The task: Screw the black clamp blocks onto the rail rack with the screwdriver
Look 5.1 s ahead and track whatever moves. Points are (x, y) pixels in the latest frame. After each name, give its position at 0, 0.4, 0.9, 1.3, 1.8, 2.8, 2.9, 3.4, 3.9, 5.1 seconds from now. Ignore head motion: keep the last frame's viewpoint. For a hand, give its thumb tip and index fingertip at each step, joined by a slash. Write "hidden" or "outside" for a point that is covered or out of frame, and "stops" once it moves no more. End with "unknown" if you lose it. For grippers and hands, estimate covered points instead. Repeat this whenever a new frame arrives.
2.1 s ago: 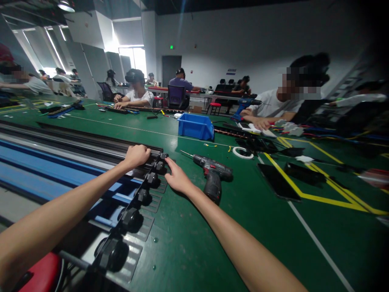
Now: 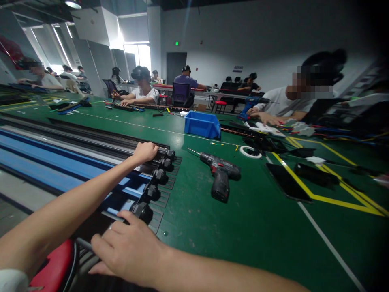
black clamp block with knob and slotted plate: hidden hidden hidden hidden hidden (177, 168) (181, 168) (183, 170) (189, 173) (228, 144)
right hand: (85, 281)/(99, 243) (81, 283)/(102, 246) (87, 276)/(97, 243) (85, 278)/(101, 245) (85, 274)/(104, 246) (168, 170)/(173, 170) (175, 169)/(180, 169) (180, 175)/(182, 170) (192, 179)/(188, 166) (225, 142)/(231, 140)

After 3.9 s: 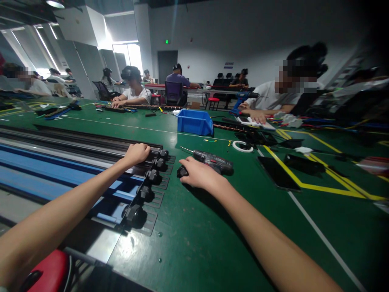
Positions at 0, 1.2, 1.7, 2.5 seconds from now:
black clamp block with knob and slotted plate: (183, 172) (220, 140) (226, 147) (245, 123)
right hand: (184, 177)/(180, 164) (216, 139)/(221, 136) (221, 150)/(225, 146) (237, 120)/(239, 121)

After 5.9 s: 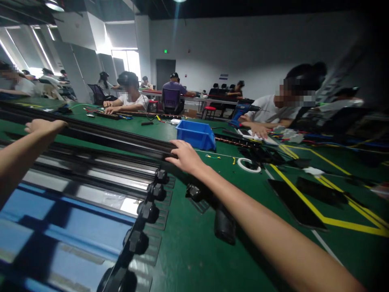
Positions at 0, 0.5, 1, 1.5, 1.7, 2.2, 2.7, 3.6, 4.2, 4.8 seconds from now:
long black rail: (100, 135) (112, 148) (104, 148) (102, 150) (102, 149) (103, 148) (103, 148) (89, 149) stops
right hand: (168, 159)/(171, 157) (164, 167)/(167, 165) (170, 168)/(172, 167) (170, 168)/(172, 169) (169, 167)/(171, 169) (168, 167)/(170, 169) (168, 167)/(170, 169) outside/(75, 290) outside outside

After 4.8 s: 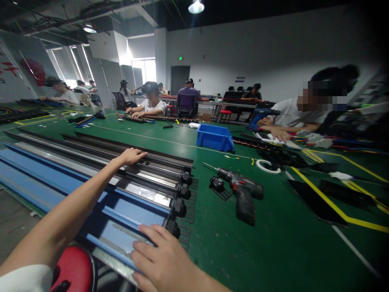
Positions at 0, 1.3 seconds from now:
left hand: (147, 154)/(141, 158) (156, 158)/(153, 158)
right hand: (134, 282)/(133, 257) (220, 185)/(222, 179)

